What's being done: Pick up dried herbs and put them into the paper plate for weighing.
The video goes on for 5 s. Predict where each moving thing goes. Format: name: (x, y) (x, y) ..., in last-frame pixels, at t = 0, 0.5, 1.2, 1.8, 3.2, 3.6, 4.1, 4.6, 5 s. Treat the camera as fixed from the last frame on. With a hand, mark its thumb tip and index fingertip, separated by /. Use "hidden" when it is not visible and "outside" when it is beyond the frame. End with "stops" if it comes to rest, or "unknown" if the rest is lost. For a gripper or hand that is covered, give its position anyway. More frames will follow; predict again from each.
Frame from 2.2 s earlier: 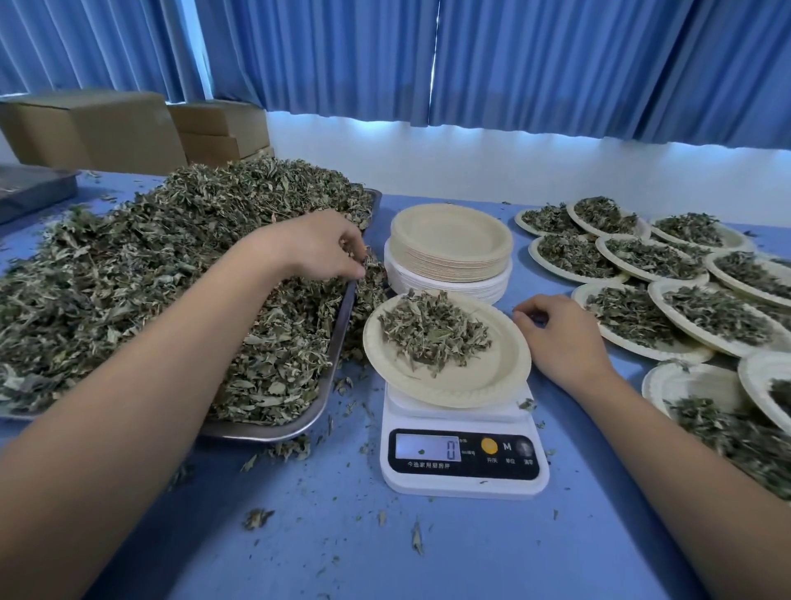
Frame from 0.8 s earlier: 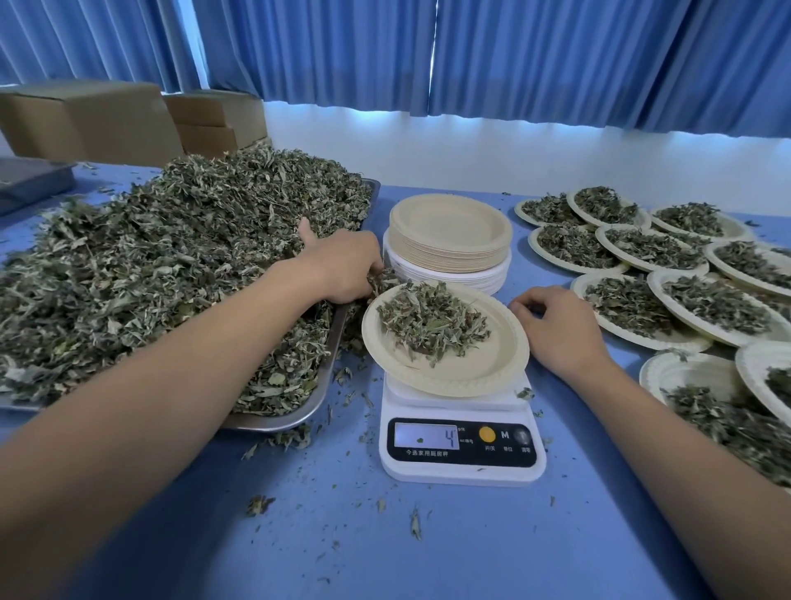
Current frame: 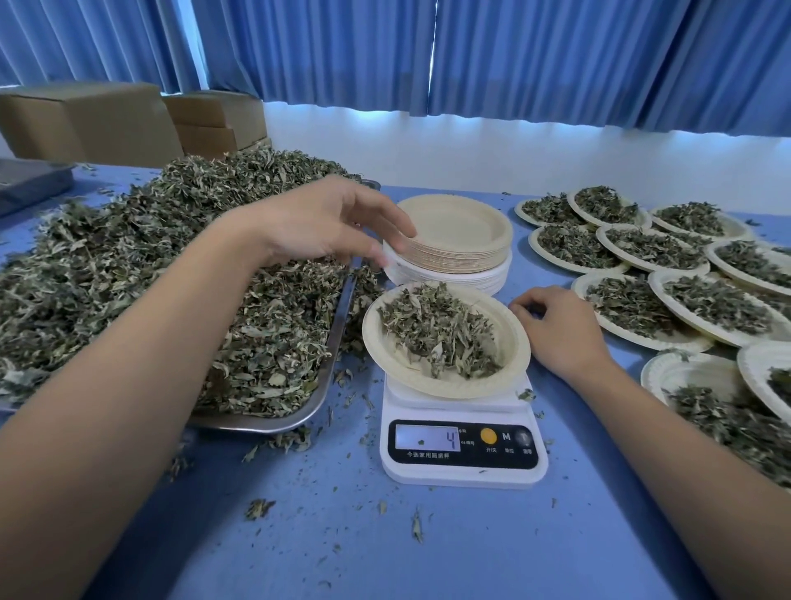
pinch of dried herbs: hidden hidden (335, 278) (330, 275) (428, 249) (385, 253) (303, 273) (411, 291) hidden
left hand: (379, 258)/(408, 236) (317, 291)/(324, 281) (320, 274)/(326, 273) (324, 279)/(330, 270) (433, 246)/(434, 234) (386, 249)/(390, 240) (318, 274)/(324, 266) (436, 270)/(431, 267) (412, 247)/(400, 258)

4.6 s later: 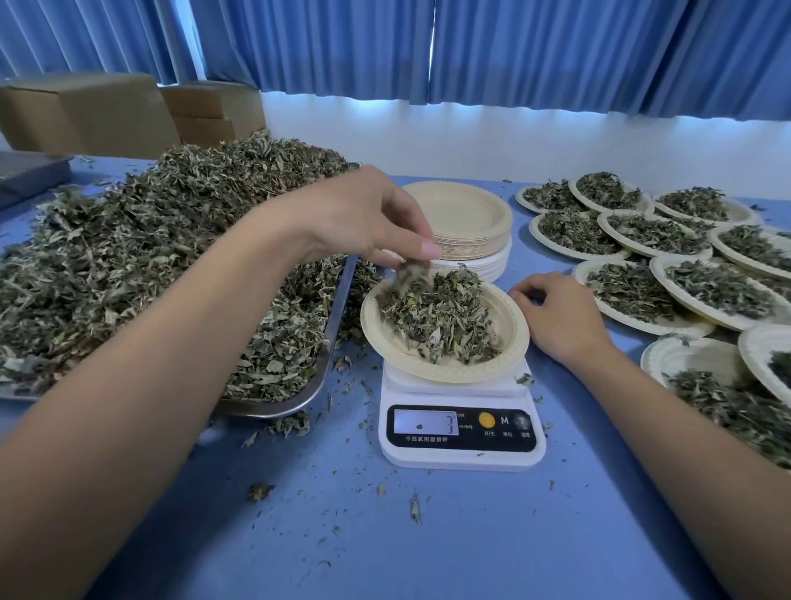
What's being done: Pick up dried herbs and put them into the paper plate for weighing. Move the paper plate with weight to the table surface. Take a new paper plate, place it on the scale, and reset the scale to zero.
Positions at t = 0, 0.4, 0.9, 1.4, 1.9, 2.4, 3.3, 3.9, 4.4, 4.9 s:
beige paper plate: (445, 325) (445, 325) (441, 331) (581, 281) (735, 238) (685, 199) (678, 205) stops
beige paper plate: (455, 210) (455, 210) (455, 210) (455, 210) (455, 210) (455, 210) (455, 210) (445, 206) (443, 206) (444, 198)
left hand: (433, 255)/(428, 253) (409, 233)/(398, 244) (391, 287)/(393, 288) (523, 246)/(516, 246) (684, 206)/(678, 210) (631, 194)/(627, 192) (456, 185)/(468, 189) (425, 234)/(428, 228) (428, 225)/(434, 226) (430, 210)/(429, 213)
right hand: (516, 292)/(511, 299) (519, 289)/(511, 299) (502, 294)/(506, 299) (661, 260)/(673, 279) outside (738, 194)/(750, 195) (487, 181)/(478, 189) (439, 240)/(444, 239) (444, 236)/(444, 238) (448, 216)/(444, 222)

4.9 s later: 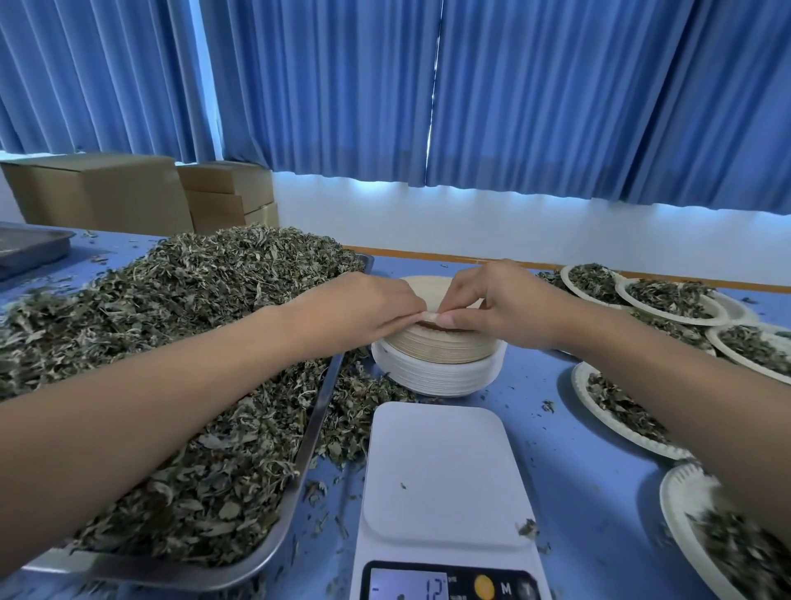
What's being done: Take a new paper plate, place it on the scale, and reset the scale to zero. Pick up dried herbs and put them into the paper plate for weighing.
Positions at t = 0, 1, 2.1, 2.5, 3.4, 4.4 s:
beige paper plate: (436, 301) (450, 287) (445, 445) stops
handful of dried herbs: hidden hidden hidden (321, 370) (321, 317) (434, 423)
left hand: (421, 316)/(420, 314) (421, 283)/(411, 283) (304, 403)/(302, 367) (300, 410)/(332, 344) (324, 346)/(332, 326) (264, 416)/(297, 379)
right hand: (440, 320)/(436, 325) (510, 275)/(507, 284) (544, 394)/(526, 406) (537, 392)/(517, 398) (530, 396)/(511, 409) (525, 400)/(508, 411)

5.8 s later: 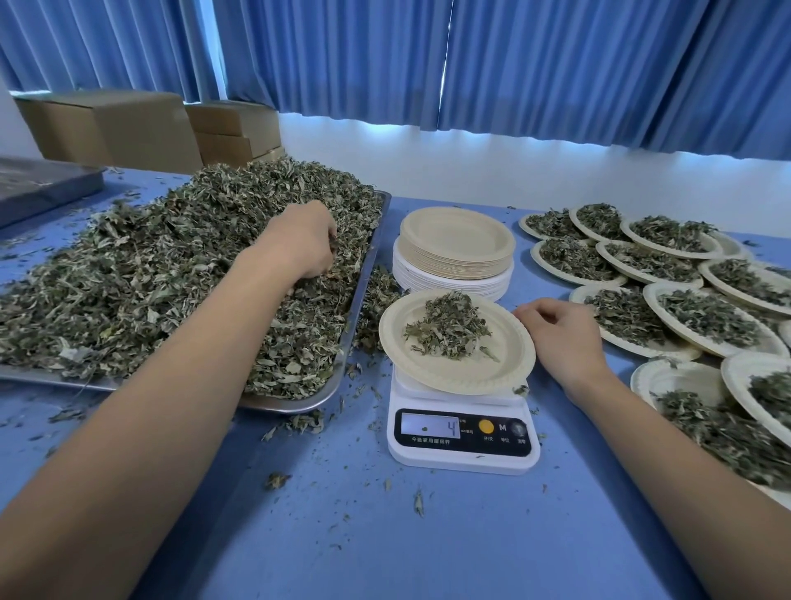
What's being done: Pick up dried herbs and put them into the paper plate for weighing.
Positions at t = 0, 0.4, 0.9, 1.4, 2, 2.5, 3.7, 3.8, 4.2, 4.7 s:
clump of dried herbs: (334, 238) (371, 204) (453, 262) (458, 233) (389, 219) (410, 232) (450, 308) (450, 308) hidden hidden
left hand: (318, 257)/(330, 239) (384, 230)/(388, 218) (477, 281)/(466, 269) (477, 248)/(470, 240) (410, 229)/(407, 222) (431, 240)/(426, 235) (463, 232)/(465, 237) (439, 234)/(441, 239) (360, 271)/(359, 266) (341, 308)/(337, 298)

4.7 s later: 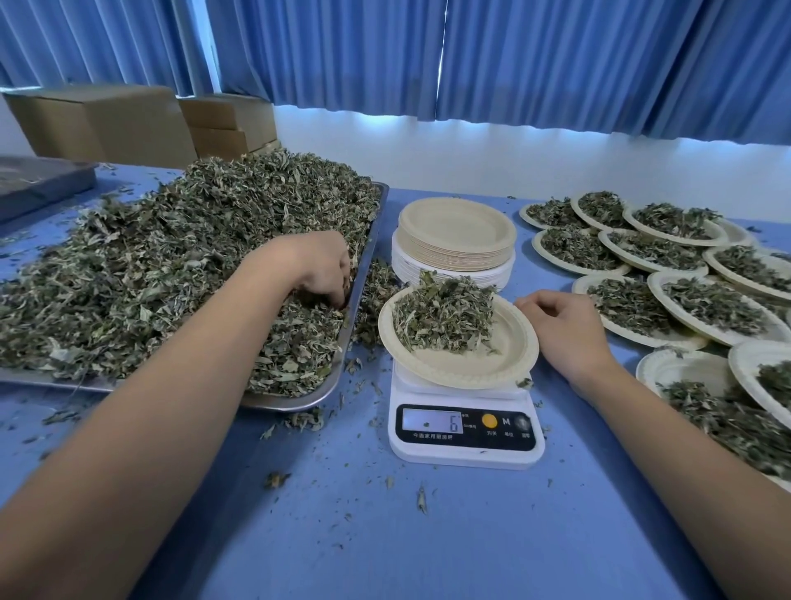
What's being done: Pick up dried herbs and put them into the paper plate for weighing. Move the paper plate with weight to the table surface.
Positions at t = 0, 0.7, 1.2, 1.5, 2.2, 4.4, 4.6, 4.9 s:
beige paper plate: (459, 335) (459, 335) (459, 335) (454, 341) (613, 288) hidden outside outside
left hand: (339, 302)/(336, 292) (345, 255)/(340, 235) (386, 252)/(380, 260) (396, 301)/(389, 303) (552, 254)/(552, 256) unknown
right hand: (517, 300)/(508, 314) (518, 300)/(507, 313) (529, 290)/(513, 306) (523, 299)/(521, 306) (694, 266)/(691, 271) unknown

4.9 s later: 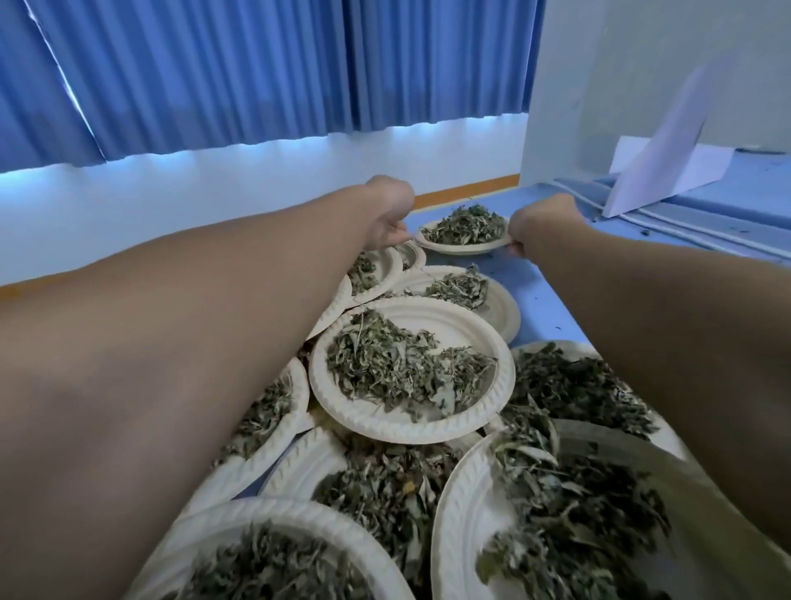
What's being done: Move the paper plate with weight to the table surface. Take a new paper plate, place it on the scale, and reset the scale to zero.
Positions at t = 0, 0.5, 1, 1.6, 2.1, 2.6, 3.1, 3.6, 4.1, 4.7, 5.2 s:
beige paper plate: (465, 233) (462, 233) (281, 363) stops
right hand: (508, 240)/(510, 228) (503, 216)/(505, 214) outside unknown

